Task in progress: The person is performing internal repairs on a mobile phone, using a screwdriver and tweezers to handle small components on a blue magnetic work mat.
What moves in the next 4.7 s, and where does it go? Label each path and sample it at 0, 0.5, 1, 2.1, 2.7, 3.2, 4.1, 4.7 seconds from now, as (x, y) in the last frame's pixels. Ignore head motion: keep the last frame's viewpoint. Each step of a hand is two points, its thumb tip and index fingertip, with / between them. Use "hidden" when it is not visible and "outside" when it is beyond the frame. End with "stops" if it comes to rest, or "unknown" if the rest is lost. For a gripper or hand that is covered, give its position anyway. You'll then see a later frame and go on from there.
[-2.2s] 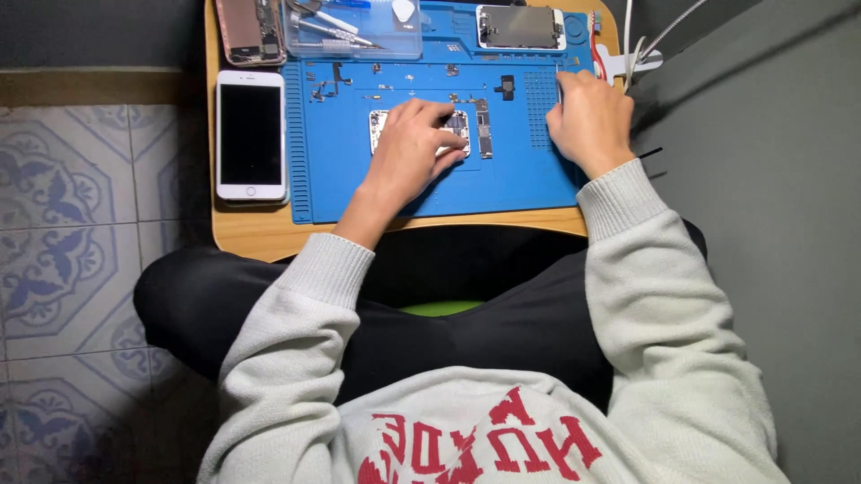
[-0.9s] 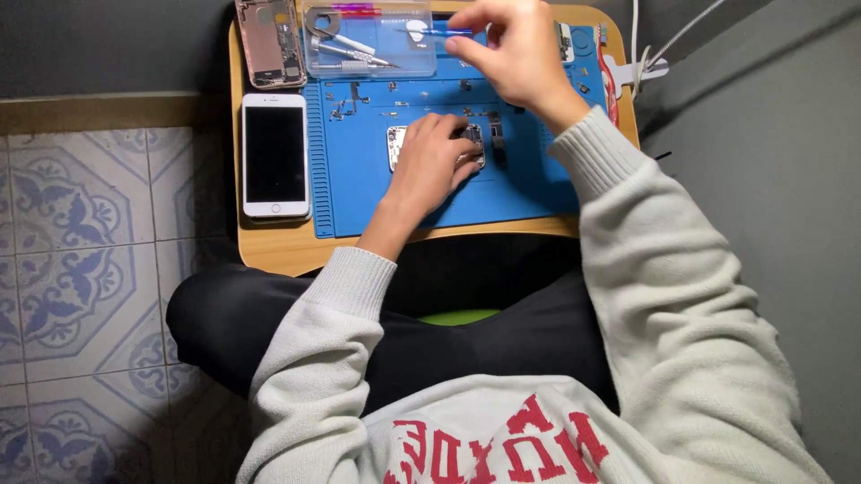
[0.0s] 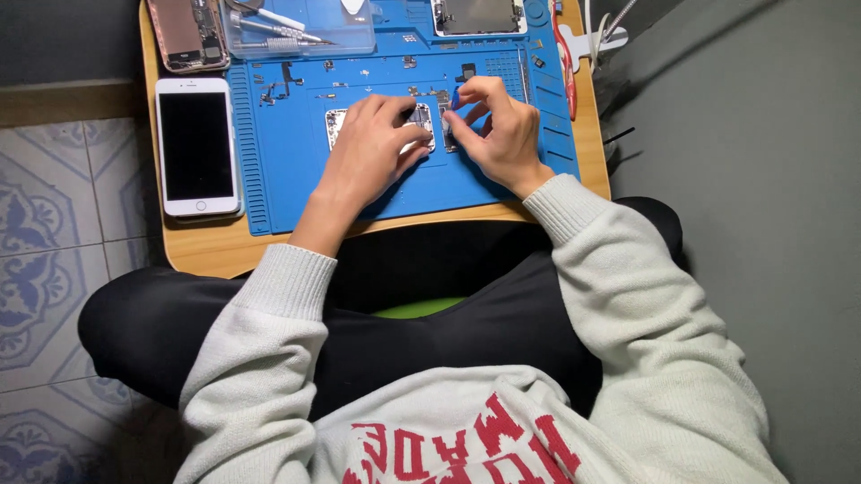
blue precision screwdriver: (453, 104) (451, 106) (455, 102) (502, 82) (573, 49) (563, 47) (447, 111) (448, 114)
left hand: (424, 150)/(424, 138) (424, 148)/(422, 136) (424, 150)/(422, 137) (441, 137)/(441, 142) (453, 132)/(455, 133) (425, 127)/(412, 141) (424, 154)/(424, 143) (425, 152)/(424, 145)
right hand: (444, 111)/(462, 92) (442, 112)/(448, 86) (441, 117)/(461, 77) (473, 94)/(517, 57) (533, 53)/(594, 23) (535, 49)/(618, 4) (436, 124)/(455, 91) (436, 124)/(454, 95)

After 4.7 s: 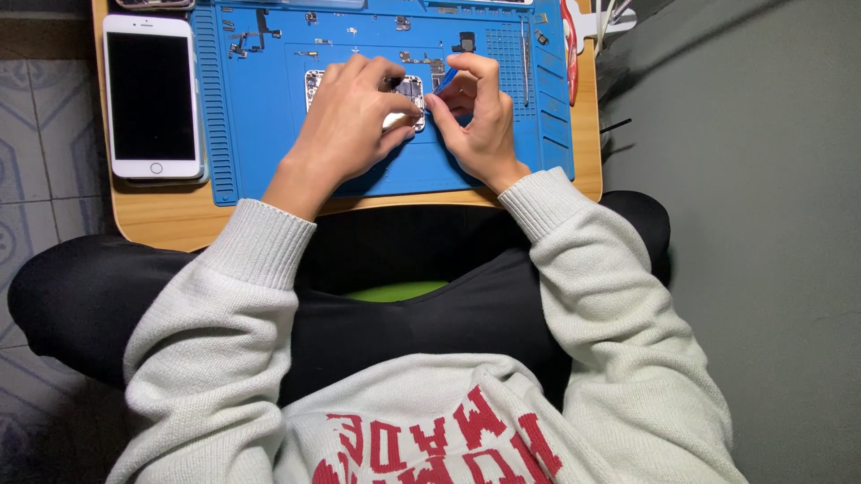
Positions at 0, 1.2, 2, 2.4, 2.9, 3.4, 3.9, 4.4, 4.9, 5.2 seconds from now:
blue precision screwdriver: (443, 85) (464, 75) (469, 75) (469, 74) (469, 73) (470, 73) (478, 74) stops
left hand: (413, 126)/(413, 118) (431, 107)/(426, 108) (434, 106)/(429, 107) (433, 105)/(430, 107) (431, 105)/(431, 105) (433, 104)/(436, 101) (436, 110)/(436, 107) (440, 107)/(438, 103) stops
right hand: (428, 96)/(451, 64) (440, 91)/(481, 56) (444, 90)/(488, 54) (444, 90)/(488, 54) (444, 87)/(487, 53) (445, 87)/(490, 53) (447, 88)/(494, 54) stops

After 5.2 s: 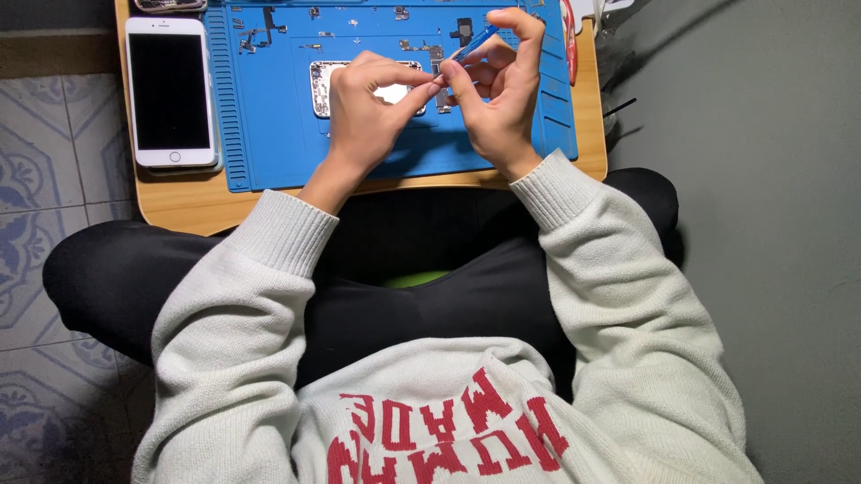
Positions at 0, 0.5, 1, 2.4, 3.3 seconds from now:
blue precision screwdriver: (471, 47) (457, 49) (441, 65) (441, 63) (430, 60)
left hand: (440, 82)/(435, 77) (423, 114)/(415, 83) (422, 109)/(416, 92) stops
right hand: (445, 65)/(489, 24) (437, 64)/(470, 27) (428, 78)/(446, 44) (425, 78)/(443, 46) (432, 63)/(430, 44)

